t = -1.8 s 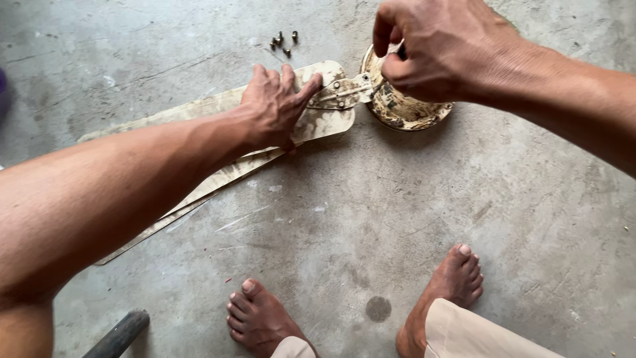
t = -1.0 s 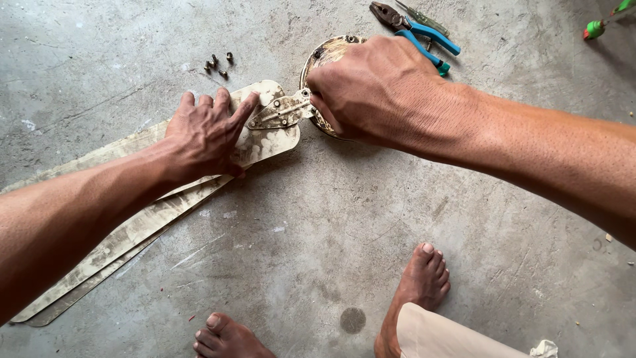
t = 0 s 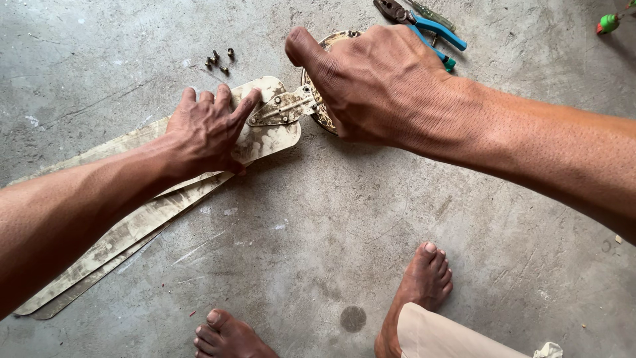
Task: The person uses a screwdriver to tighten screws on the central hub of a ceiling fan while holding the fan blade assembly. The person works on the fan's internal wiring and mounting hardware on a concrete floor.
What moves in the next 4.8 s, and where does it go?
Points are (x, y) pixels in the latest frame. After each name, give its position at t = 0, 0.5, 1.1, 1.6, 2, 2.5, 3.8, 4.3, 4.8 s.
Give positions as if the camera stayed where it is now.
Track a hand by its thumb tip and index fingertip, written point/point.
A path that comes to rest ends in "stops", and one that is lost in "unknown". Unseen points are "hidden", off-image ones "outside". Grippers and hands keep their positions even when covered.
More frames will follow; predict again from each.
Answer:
right hand: (336, 84)/(306, 48) (324, 80)/(311, 54) (312, 76)/(293, 60) (302, 75)/(292, 60) (324, 97)/(309, 65) (336, 98)/(336, 82) (317, 81)/(322, 79) (333, 91)/(365, 89) (326, 85)/(345, 68)

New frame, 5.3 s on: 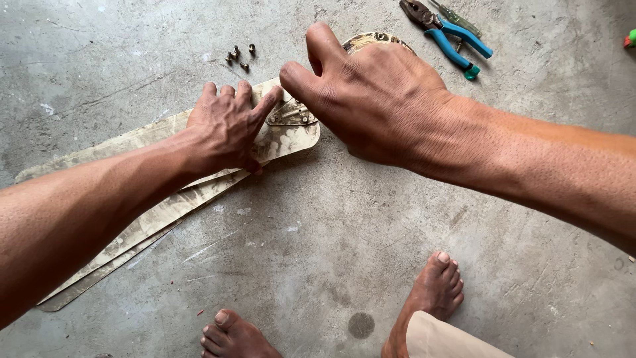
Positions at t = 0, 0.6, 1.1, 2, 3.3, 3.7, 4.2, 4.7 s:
purple-handled screwdriver: hidden (364, 92) (361, 93) (364, 99) (437, 22) (447, 24) (425, 31) (415, 33)
stained cream fan blade: (170, 133) (177, 137) (180, 139) (185, 142) (246, 153) stops
small dark screw: hidden hidden hidden (338, 109) (260, 46) stops
left hand: (259, 180)/(278, 87) (260, 178)/(278, 88) (260, 177)/(278, 84) (260, 176)/(278, 85) (299, 129)/(290, 90) (333, 94)/(325, 93) (327, 83)/(323, 75) (223, 14)/(221, 43)
right hand: (329, 88)/(313, 68) (332, 105)/(354, 81) (373, 71)/(357, 62) (387, 88)/(381, 67) (459, 42)/(477, 40) (494, 48)/(508, 60) (467, 49)/(486, 59) (453, 55)/(460, 33)

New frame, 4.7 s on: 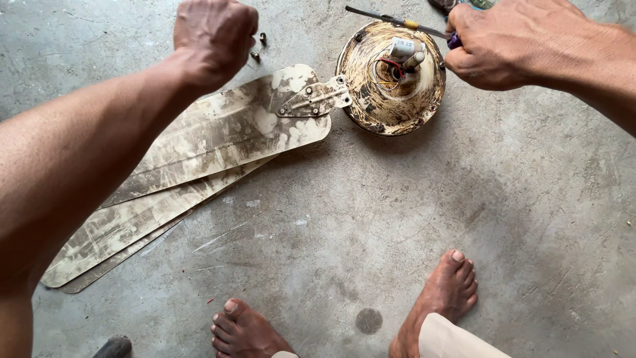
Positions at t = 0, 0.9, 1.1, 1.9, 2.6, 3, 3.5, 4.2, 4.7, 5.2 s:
purple-handled screwdriver: (424, 29) (420, 37) (427, 47) (429, 40) (414, 44) (441, 10) (462, 11) (457, 25) (419, 59) (426, 65)
stained cream fan blade: (219, 134) (219, 134) (219, 134) (183, 183) (183, 200) (246, 102) stops
round ceiling fan motor hub: (391, 78) (391, 78) (391, 78) (391, 78) (391, 78) (391, 78) (393, 78) (390, 86) (365, 113) (364, 114)
left hand: (235, 18)/(232, 47) (303, 114)/(284, 41) (303, 172)/(314, 65) (257, 161)/(277, 69) (240, 178)/(250, 100) (269, 163)/(254, 75) (418, 73)/(379, 56) (406, 55)/(389, 74) (377, 93)/(351, 105) (376, 98)/(347, 108)
right hand: (465, 50)/(474, 27) (459, 63)/(470, 44) (466, 71)/(484, 57) (470, 67)/(494, 49) (455, 63)/(476, 47) (463, 36)/(489, 43) (473, 11)/(473, 31) (451, 47)/(442, 57) (415, 81)/(418, 96) (427, 87)/(411, 74)

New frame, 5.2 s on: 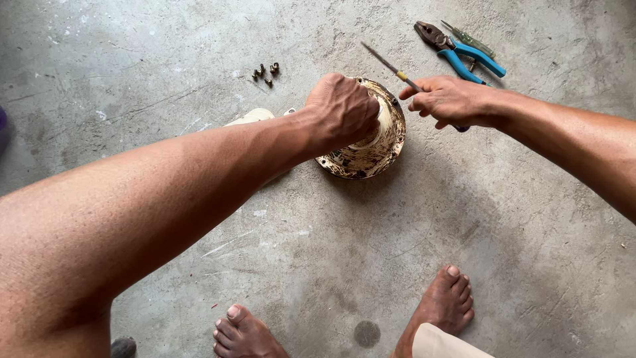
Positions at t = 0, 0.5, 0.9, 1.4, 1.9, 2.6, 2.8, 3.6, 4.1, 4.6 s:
purple-handled screwdriver: (412, 85) (416, 85) (416, 89) (414, 93) (411, 98) (413, 109) (412, 112) (467, 109) (463, 110) (451, 98)
left hand: (369, 114)/(343, 123) (369, 117)/(341, 126) (370, 117)/(340, 125) (371, 120)/(341, 127) (377, 121)/(343, 126) (365, 118)/(341, 127) (364, 114)/(342, 122) (355, 157)/(382, 104) (354, 146)/(364, 99) (349, 138)/(359, 104)
right hand: (414, 104)/(401, 93) (415, 101)/(408, 115) (415, 102)/(412, 121) (411, 106)/(411, 127) (408, 112)/(411, 132) (408, 117)/(416, 140) (414, 116)/(423, 136) (505, 128)/(494, 100) (487, 118)/(494, 95) (471, 96)/(493, 88)

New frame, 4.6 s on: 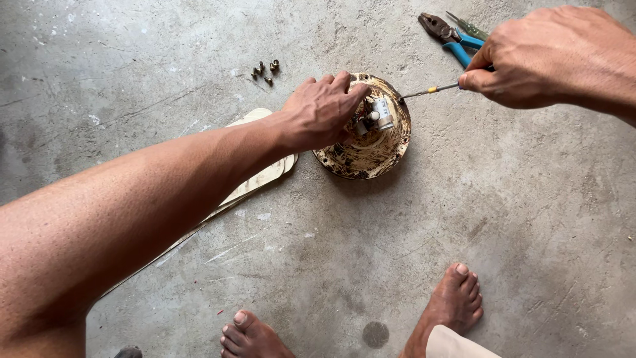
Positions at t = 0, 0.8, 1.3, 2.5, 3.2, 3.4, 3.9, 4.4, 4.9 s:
purple-handled screwdriver: (451, 86) (449, 84) (432, 79) (429, 77) (418, 89) (426, 87) (437, 88) (432, 92) (437, 95)
left hand: (347, 130)/(357, 95) (347, 131)/(360, 91) (346, 176)/(360, 82) (333, 167)/(364, 86) (330, 173)/(371, 89) (324, 157)/(374, 88) (328, 167)/(372, 93) (326, 149)/(380, 88) (324, 151)/(378, 88)
right hand: (473, 82)/(495, 74) (468, 79)/(490, 68) (453, 59)/(482, 77) (447, 74)/(469, 67) (447, 70)/(477, 79) (444, 77)/(486, 79) (447, 86)/(485, 82) (465, 66)/(502, 77) (453, 88)/(469, 95)

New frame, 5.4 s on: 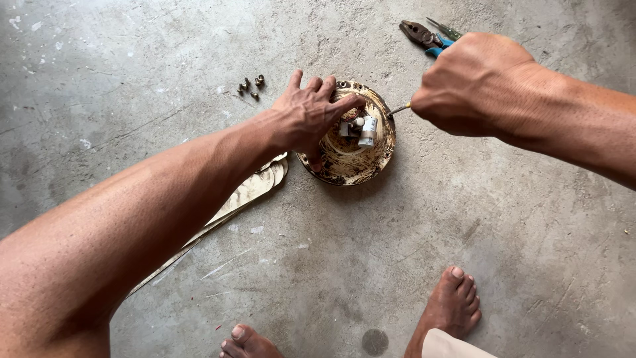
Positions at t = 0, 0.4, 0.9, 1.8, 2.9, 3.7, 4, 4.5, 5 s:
purple-handled screwdriver: (407, 105) (408, 106) (411, 107) (421, 95) (405, 106) (402, 103) (402, 104) (400, 88) (398, 69)
left hand: (316, 173)/(364, 98) (316, 168)/(363, 98) (316, 171)/(363, 97) (323, 179)/(365, 97) (316, 179)/(362, 100) (349, 183)/(352, 89) (348, 183)/(353, 90) (346, 182)/(352, 91) (336, 152)/(360, 88)
right hand: (449, 87)/(477, 95) (440, 91)/(477, 90) (442, 89)/(468, 102) (428, 98)/(485, 96) (437, 92)/(455, 97) (441, 105)/(445, 99) (438, 100)/(444, 101) (404, 84)/(411, 83) (380, 60)/(391, 61)

